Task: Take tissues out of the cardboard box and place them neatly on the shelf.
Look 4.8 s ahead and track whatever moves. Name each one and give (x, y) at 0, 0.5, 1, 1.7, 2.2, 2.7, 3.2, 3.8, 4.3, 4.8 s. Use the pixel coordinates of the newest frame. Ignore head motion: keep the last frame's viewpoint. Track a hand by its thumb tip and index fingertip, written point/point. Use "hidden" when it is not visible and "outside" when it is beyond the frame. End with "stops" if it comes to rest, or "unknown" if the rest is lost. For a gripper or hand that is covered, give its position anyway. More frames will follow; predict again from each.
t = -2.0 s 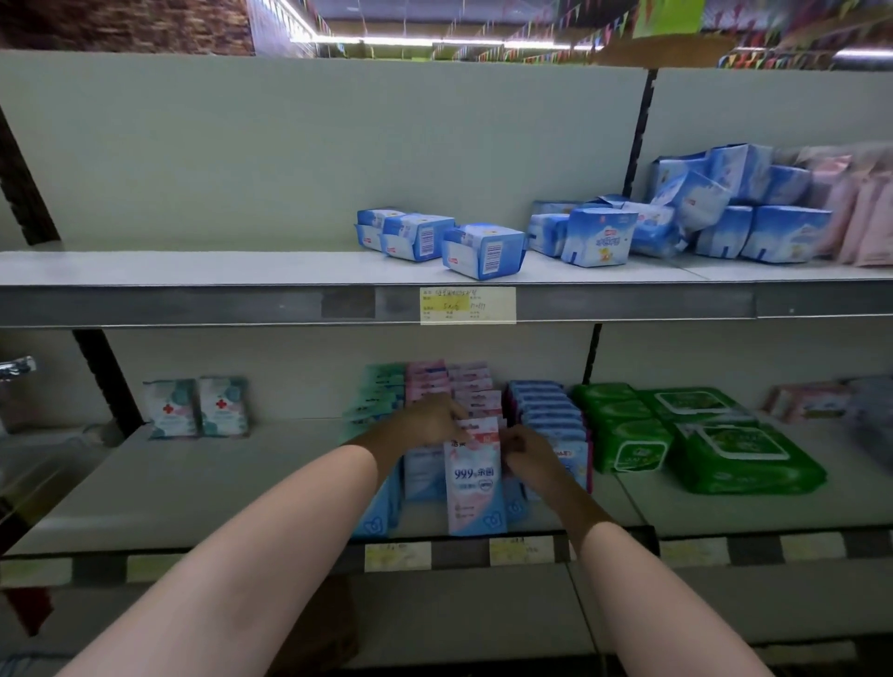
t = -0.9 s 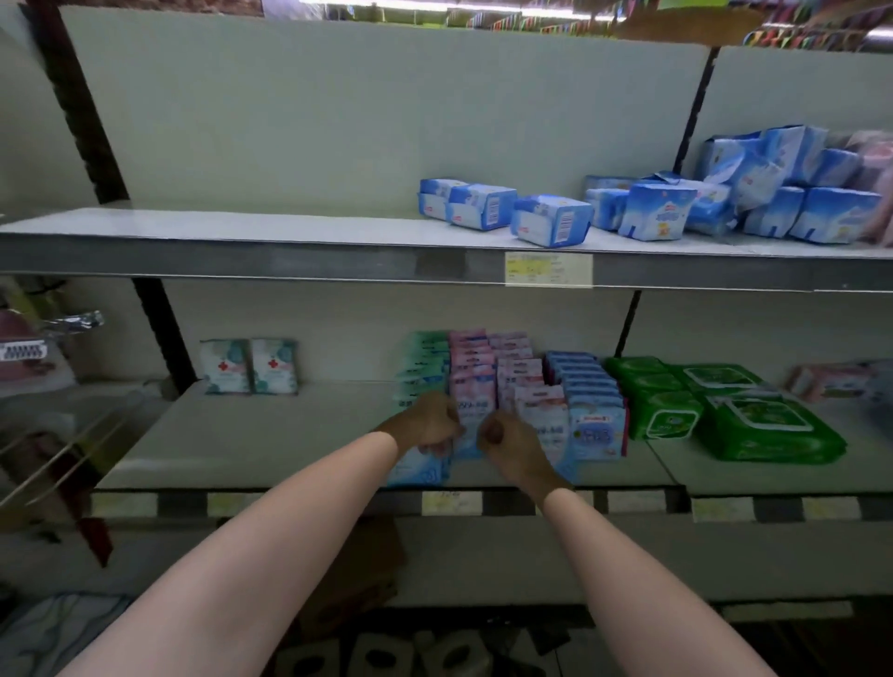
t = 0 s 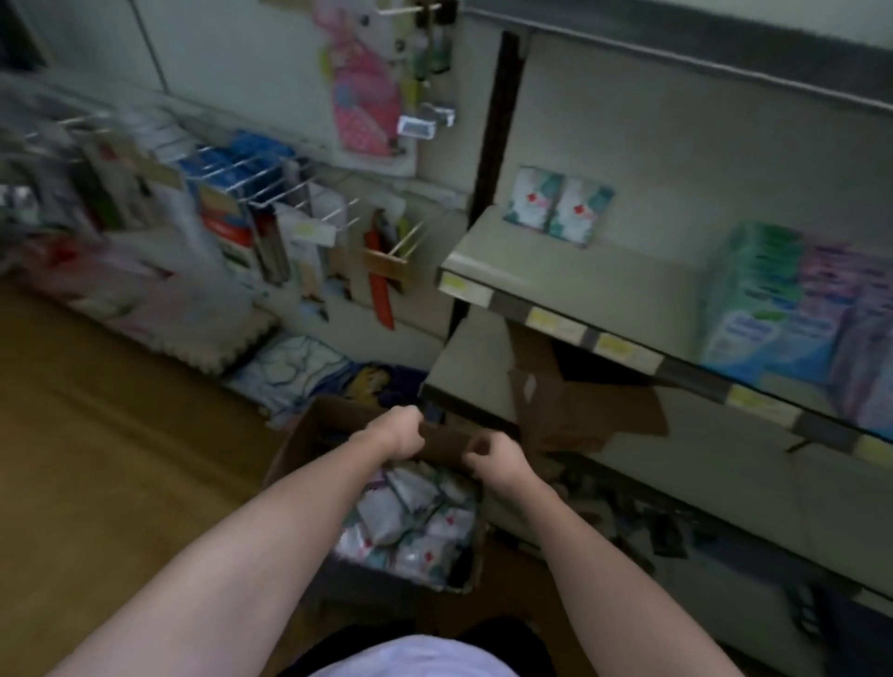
white and teal tissue pack: hidden (376, 515) (376, 515) (379, 521) (369, 483) (378, 400) (490, 295) (569, 259) (590, 246) (606, 235)
white and teal tissue pack: hidden (402, 483) (402, 483) (400, 487) (406, 464) (440, 405) (554, 317) (614, 281) (634, 258) (648, 246)
left hand: (419, 440)/(420, 442) (341, 488)/(345, 498) (362, 507)/(346, 511) (381, 506)/(365, 530) (378, 467)/(358, 470) (398, 351)/(407, 379) (499, 281)/(483, 281) (576, 244)/(564, 236) (595, 233)/(580, 221) (593, 230)/(591, 216)
right hand: (464, 457)/(468, 457) (407, 488)/(409, 487) (409, 489)/(409, 486) (399, 497)/(406, 480) (416, 471)/(400, 458) (432, 394)/(436, 391) (551, 306)/(555, 303) (614, 276)/(626, 266) (637, 268)/(651, 265) (646, 254)/(670, 248)

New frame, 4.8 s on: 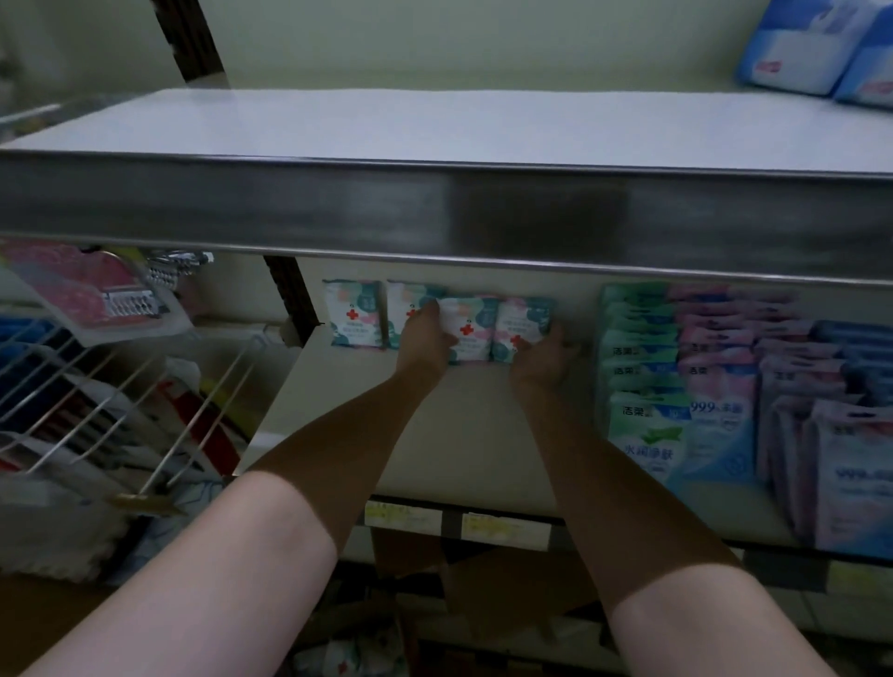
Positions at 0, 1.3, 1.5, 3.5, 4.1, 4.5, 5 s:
white and teal tissue pack: (522, 329) (515, 342) (508, 362) (525, 327) stops
left hand: (447, 334)/(440, 316) (464, 348)/(459, 340) (479, 375)/(475, 337) (456, 361)/(459, 350) (361, 441)/(352, 447) (224, 622)/(220, 615) outside
right hand: (522, 344)/(549, 324) (543, 333)/(547, 313) (515, 345)/(509, 334) (534, 341)/(544, 337) (395, 461)/(400, 464) (290, 613)/(302, 611) outside

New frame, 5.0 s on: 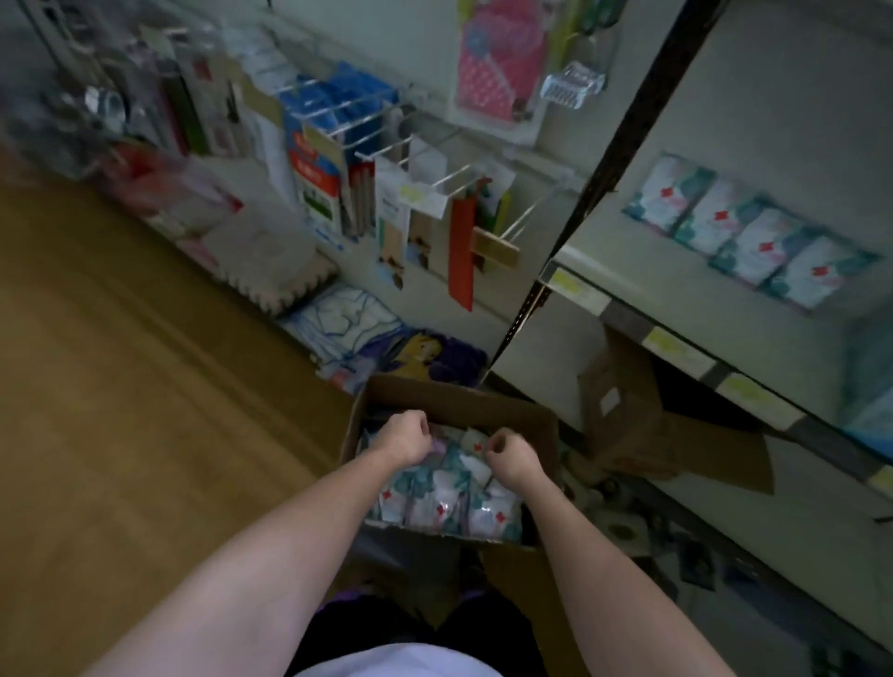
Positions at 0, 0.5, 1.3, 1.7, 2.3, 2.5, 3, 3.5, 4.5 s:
white and teal tissue pack: hidden hidden (403, 492) (431, 476) (456, 348) (483, 316) (593, 272) (638, 246) (646, 224)
white and teal tissue pack: hidden hidden (485, 516) (474, 482) (516, 365) (551, 330) (653, 312) (713, 287) (722, 247)
left hand: (427, 434)/(426, 441) (434, 476)/(434, 478) (425, 507)/(425, 497) (426, 476)/(416, 462) (467, 340)/(463, 336) (497, 306)/(495, 304) (602, 252)/(597, 256) (659, 240)/(643, 213) (657, 217)/(651, 198)
right hand: (488, 450)/(487, 450) (494, 484)/(492, 485) (486, 509)/(488, 503) (477, 476)/(475, 475) (530, 352)/(535, 355) (571, 321)/(571, 322) (664, 322)/(669, 312) (728, 291)/(720, 297) (706, 267)/(721, 244)

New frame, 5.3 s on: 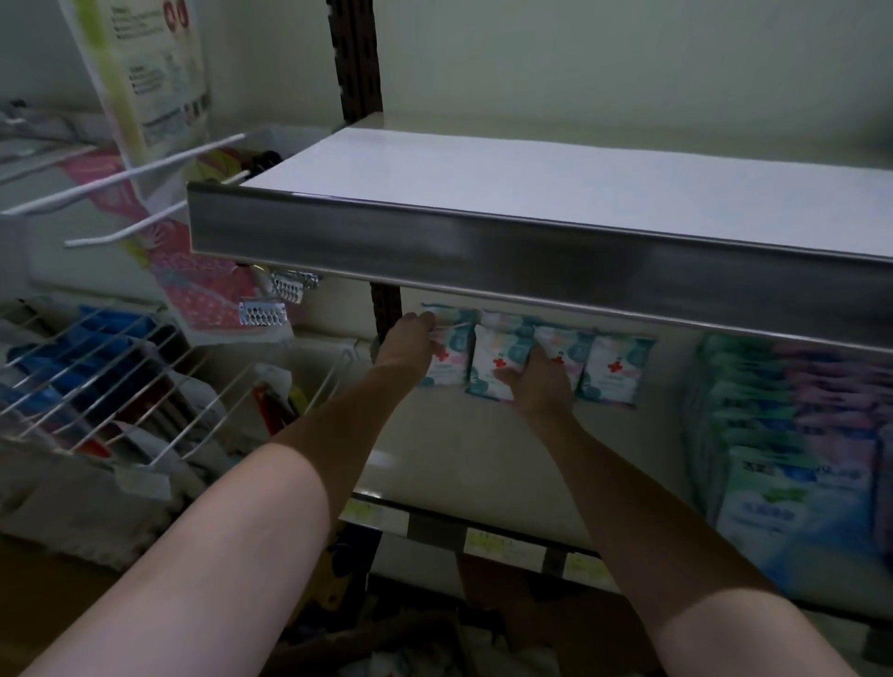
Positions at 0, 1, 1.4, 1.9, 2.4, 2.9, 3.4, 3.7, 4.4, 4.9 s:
left hand: (436, 344)/(430, 332) (417, 372)/(412, 358) (373, 469)/(369, 472) outside/(304, 668) outside outside outside outside outside outside/(298, 653)
right hand: (498, 367)/(521, 353) (500, 403)/(503, 407) (445, 495)/(450, 502) outside outside outside outside outside outside outside/(421, 661)

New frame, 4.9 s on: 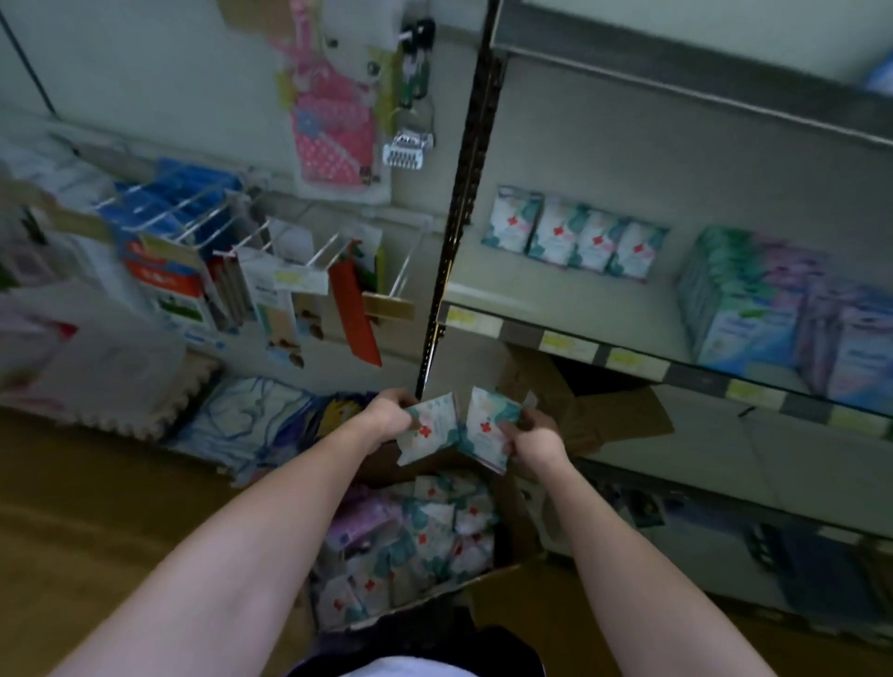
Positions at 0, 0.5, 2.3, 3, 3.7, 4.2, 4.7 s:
white and teal tissue pack: (427, 429) (471, 324) (600, 247) stops
white and teal tissue pack: (490, 427) (543, 338) (647, 264) (644, 252) stops
left hand: (420, 426)/(419, 409) (481, 308)/(462, 291) (602, 241)/(609, 214) (598, 229)/(607, 203) (563, 275)/(555, 274) (479, 344)/(477, 348) (428, 406)/(429, 403)
right hand: (503, 422)/(510, 414) (560, 336)/(563, 333) (651, 267)/(659, 258) (655, 266)/(672, 259) (621, 303)/(621, 306) (537, 368)/(539, 374) (476, 427)/(480, 429)

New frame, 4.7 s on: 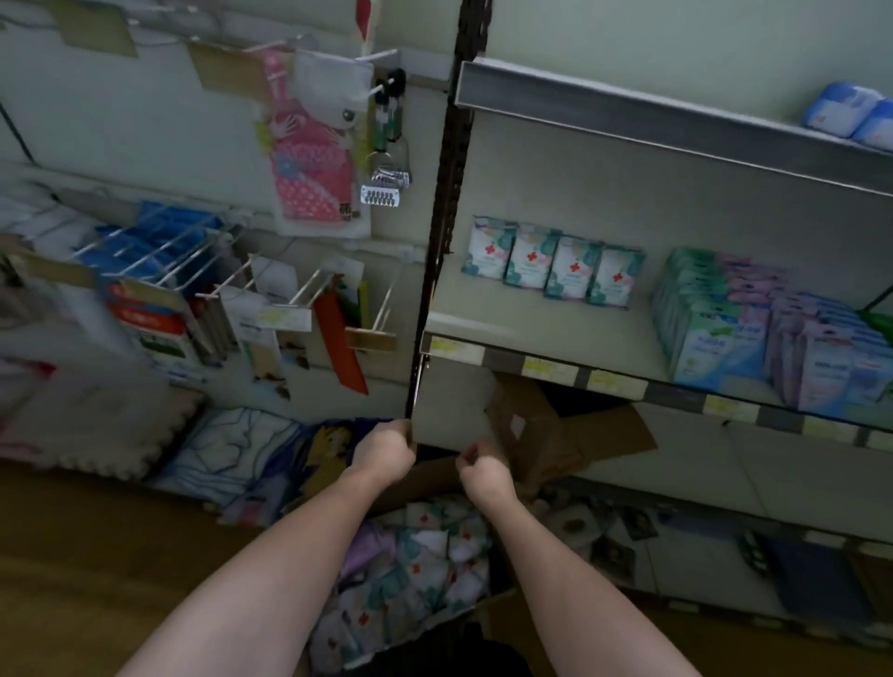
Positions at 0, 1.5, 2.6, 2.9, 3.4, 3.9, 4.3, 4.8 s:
white and teal tissue pack: hidden (410, 558) (386, 476) (404, 417) (470, 337) (486, 300) (472, 292) (482, 287)
white and teal tissue pack: hidden (441, 574) (437, 460) (472, 410) (525, 353) (538, 317) (535, 306) (530, 309)
left hand: (412, 442)/(413, 438) (421, 571)/(398, 553) (396, 467)/(376, 460) (419, 403)/(395, 391) (491, 322)/(471, 313) (498, 298)/(486, 278) (479, 278)/(476, 262) (482, 279)/(473, 255)
right hand: (461, 460)/(464, 461) (432, 557)/(440, 550) (446, 471)/(447, 462) (462, 427)/(469, 401) (524, 351)/(533, 346) (544, 303)/(546, 293) (539, 303)/(539, 295) (531, 312)/(550, 304)

